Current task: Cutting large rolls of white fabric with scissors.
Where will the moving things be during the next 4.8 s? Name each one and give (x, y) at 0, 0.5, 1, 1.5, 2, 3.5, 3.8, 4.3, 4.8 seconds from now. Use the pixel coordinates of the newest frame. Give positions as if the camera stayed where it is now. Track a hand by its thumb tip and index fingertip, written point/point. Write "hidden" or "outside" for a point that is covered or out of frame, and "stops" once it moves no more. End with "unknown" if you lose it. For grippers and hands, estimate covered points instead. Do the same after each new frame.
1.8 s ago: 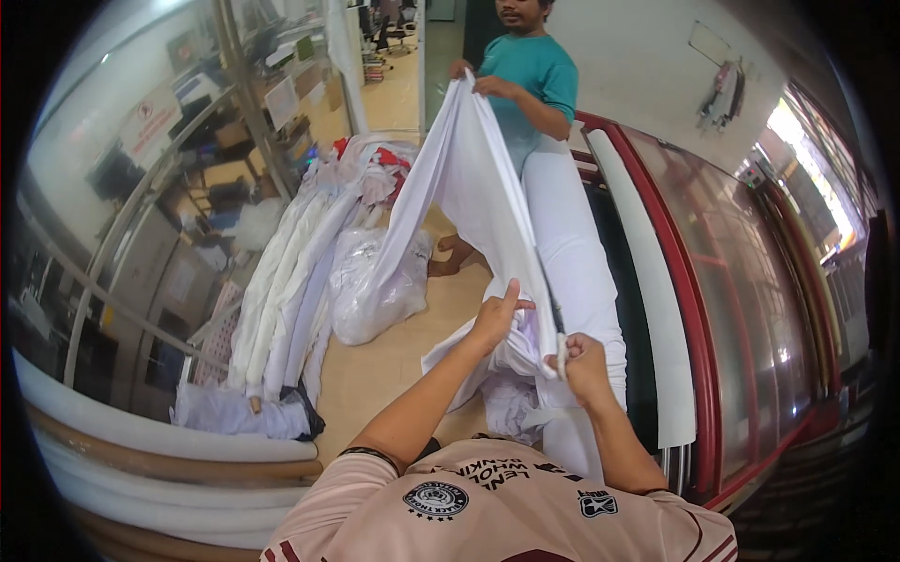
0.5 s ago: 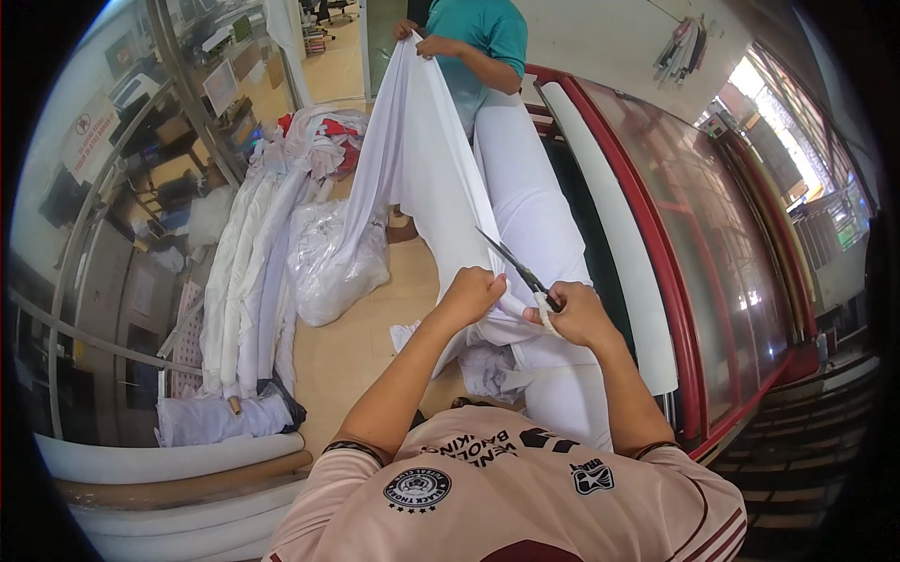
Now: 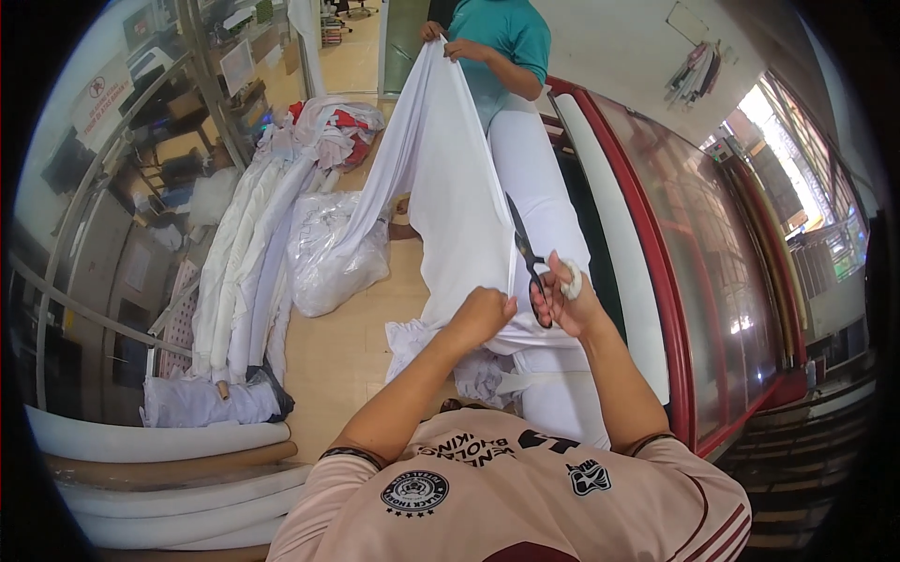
large black scissors with white-wrapped handle: (527, 254) (493, 101) (507, 109) (539, 112) (673, 223) (533, 328) (491, 345) (489, 352) (468, 339)
long white fabric sheet: (461, 204) (455, 224) (454, 226) (467, 208) (519, 196) (460, 226) (446, 226) (427, 223) (429, 221)
left hand: (517, 299)/(499, 314) (516, 401)/(500, 408) (511, 426)/(491, 430) (457, 352)/(456, 355) (472, 246)/(479, 244) (448, 279)/(450, 254) (468, 304)/(434, 268) (436, 309)/(426, 282) (435, 307)/(431, 285)
right hand: (553, 250)/(540, 287) (488, 77)/(493, 111) (495, 124)/(519, 132) (525, 142)/(534, 142) (641, 262)/(653, 258) (511, 371)/(525, 365) (476, 383)/(492, 374) (500, 377)/(499, 387) (495, 347)/(481, 376)

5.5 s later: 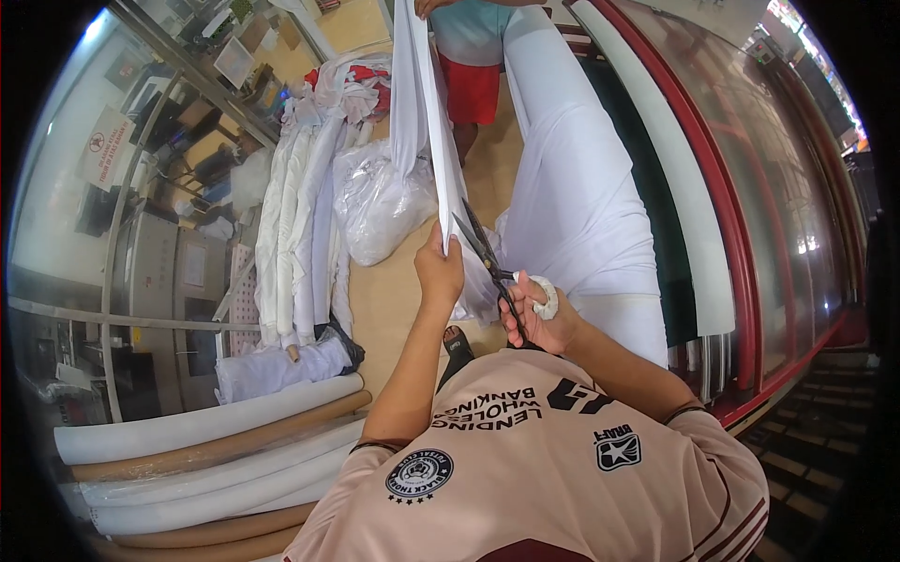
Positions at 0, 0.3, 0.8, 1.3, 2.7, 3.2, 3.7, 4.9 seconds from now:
large black scissors with white-wrapped handle: (489, 261) (489, 267) (493, 271) (492, 262) (506, 94) (493, 145) (514, 188) (461, 30)
long white fabric sheet: (439, 155) (443, 156) (446, 156) (449, 158) (449, 146) (449, 89) (456, 134) (434, 147)
left hand: (452, 237)/(448, 216) (455, 237)/(450, 213) (457, 236)/(453, 213) (462, 240)/(460, 220) (360, 355)/(361, 336) (493, 121)/(480, 142) (484, 180)/(477, 214) (434, 409)/(429, 418)
right hand: (522, 271)/(509, 307) (516, 269)/(504, 306) (521, 277)/(510, 315) (515, 262)/(504, 300) (497, 96)/(511, 99) (477, 178)/(489, 175) (519, 209)/(515, 225) (449, 4)/(462, 39)

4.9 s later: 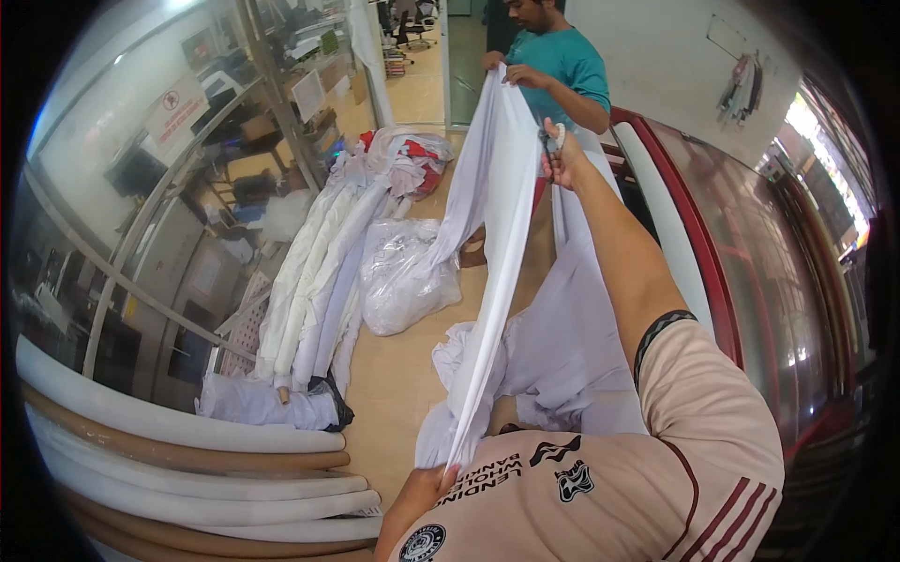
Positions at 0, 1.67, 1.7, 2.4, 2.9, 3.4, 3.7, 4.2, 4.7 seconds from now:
large black scissors with white-wrapped handle: (547, 143) (570, 346) (570, 347) (580, 350) (568, 353) (564, 346) (559, 240) (531, 125) (547, 168)
long white fabric sheet: (506, 239) (545, 238) (545, 238) (539, 231) (524, 254) (521, 270) (513, 254) (490, 247) (495, 249)
left hand: (456, 470)/(446, 479) (565, 326)/(567, 326) (565, 326)/(567, 327) (543, 350)/(537, 357) (528, 360)/(520, 363) (530, 376)/(517, 383) (507, 409)/(501, 410) (417, 530)/(420, 525) (424, 508)/(426, 504)
right hand: (545, 118)/(545, 150) (544, 382)/(552, 370) (546, 381)/(553, 369) (594, 377)/(581, 395) (607, 364)/(572, 402) (585, 350)/(567, 383) (570, 218)/(562, 256) (521, 103)/(528, 134) (540, 184)/(546, 189)

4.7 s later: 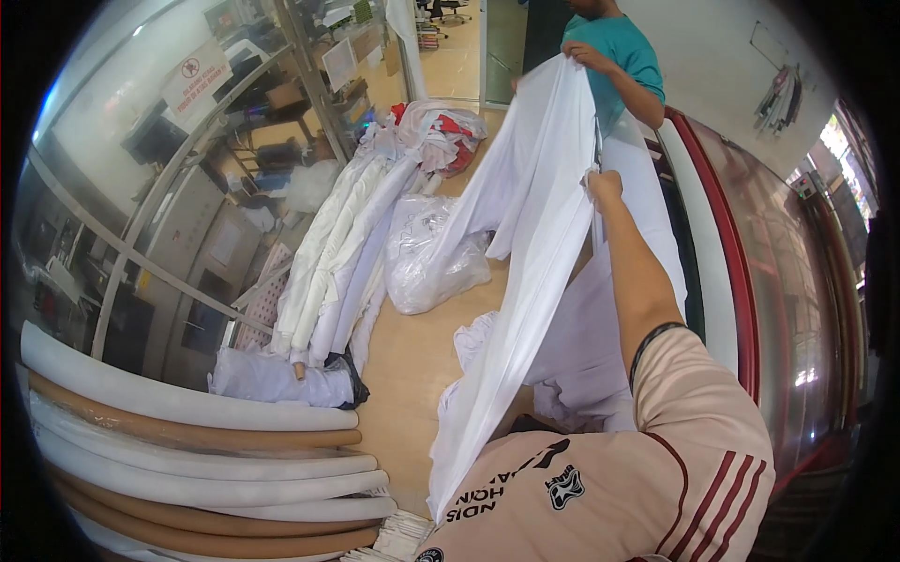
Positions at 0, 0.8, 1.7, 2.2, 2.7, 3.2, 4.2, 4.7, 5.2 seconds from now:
large black scissors with white-wrapped handle: (596, 162) (690, 140) (777, 197) (687, 285) (683, 272) (687, 278) (624, 118) (652, 186) (695, 275)
long white fabric sheet: (541, 246) (665, 268) (727, 241) (671, 204) (639, 204) (623, 195) (610, 238) (607, 230) (642, 216)
left hand: (442, 507)/(444, 502) (474, 266)/(405, 151) (729, 372)/(732, 373) (692, 261)/(685, 258) (671, 258)/(674, 267) (662, 262)/(648, 275) (615, 458)/(612, 451) (590, 368)/(595, 364) (670, 270)/(662, 275)
right hand: (588, 178)/(593, 183) (679, 167)/(684, 171) (776, 217)/(774, 222) (675, 305)/(680, 301) (676, 310)/(683, 301) (704, 288)/(689, 315) (607, 108)/(625, 133) (649, 213)/(657, 217) (670, 321)/(684, 313)

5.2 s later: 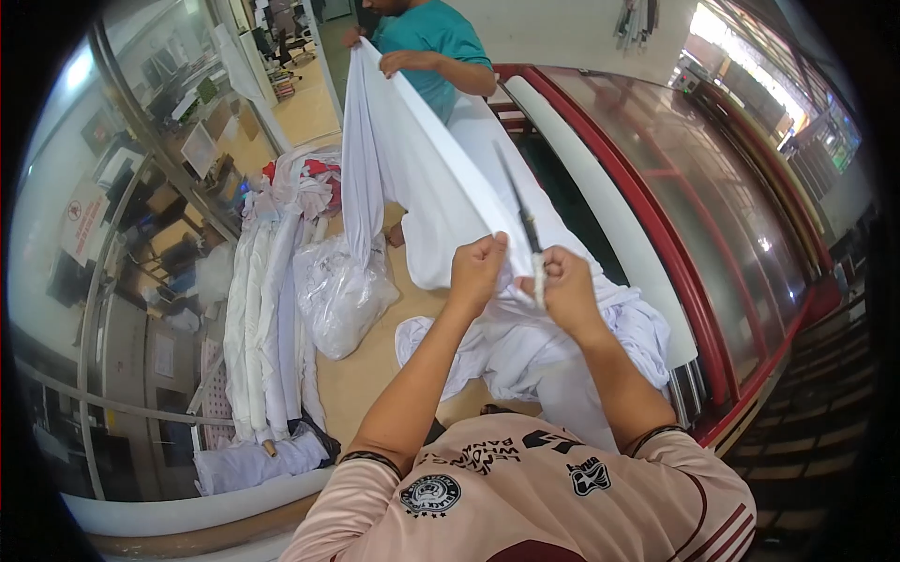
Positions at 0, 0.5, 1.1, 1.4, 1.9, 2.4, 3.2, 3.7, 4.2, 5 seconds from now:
large black scissors with white-wrapped handle: (529, 228) (541, 288) (532, 315) (527, 315) (528, 335) (467, 152) (469, 150) (552, 263) (564, 320) (526, 325)
long white fabric sheet: (447, 197) (451, 236) (447, 239) (446, 241) (443, 241) (457, 254) (440, 245) (443, 217) (457, 243) (449, 250)
left hand: (500, 234)/(503, 240) (503, 294)/(510, 303) (503, 323)/(507, 330) (505, 332)/(507, 340) (506, 345)/(507, 354) (543, 412)/(527, 416) (495, 378)/(489, 366) (506, 240)/(511, 252) (530, 311)/(529, 322) (505, 329)/(508, 332)
right hand: (519, 284)/(534, 270) (532, 337)/(546, 325) (565, 319)/(557, 354) (566, 313)/(553, 355) (559, 337)/(550, 374) (465, 132)/(480, 161) (472, 174)/(480, 172) (538, 317)/(554, 304) (557, 365)/(572, 356) (552, 331)/(546, 362)

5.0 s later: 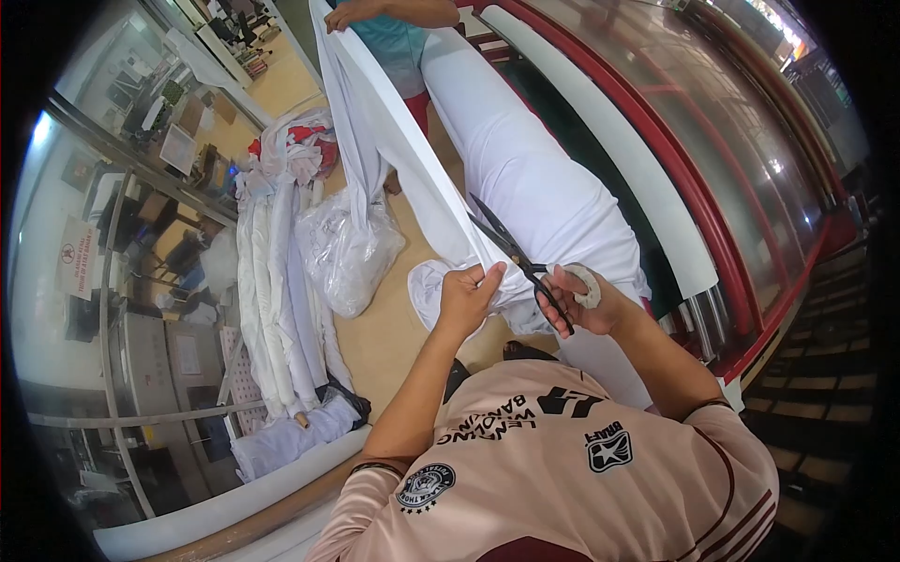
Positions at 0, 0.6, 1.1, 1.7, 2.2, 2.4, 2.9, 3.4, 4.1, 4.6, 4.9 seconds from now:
large black scissors with white-wrapped handle: (523, 261) (438, 106) (383, 26) (453, 77) (537, 199) (543, 221) (553, 229) (535, 276) (436, 144) (355, 47) (412, 68)
long white fabric sheet: (429, 190) (433, 169) (414, 175) (429, 154) (433, 130) (441, 148) (434, 167) (425, 185) (424, 188) (406, 205) (416, 189)
left hand: (503, 267)/(508, 270) (529, 321)/(521, 331) (537, 387)/(524, 386) (479, 330)/(473, 313) (496, 177)/(499, 193) (517, 206)/(513, 229) (512, 243)/(510, 259) (507, 263)/(509, 273) (534, 308)/(516, 329) (554, 381)/(528, 383) (543, 370)/(527, 372)
right hand: (554, 266)/(551, 301) (444, 92)/(462, 122) (360, 42)/(383, 34) (454, 92)/(460, 91) (536, 264)/(545, 249) (536, 287)/(547, 272) (562, 272)/(574, 276) (566, 290)/(567, 317) (434, 127)/(458, 162) (337, 59)/(370, 63) (422, 84)/(435, 76)

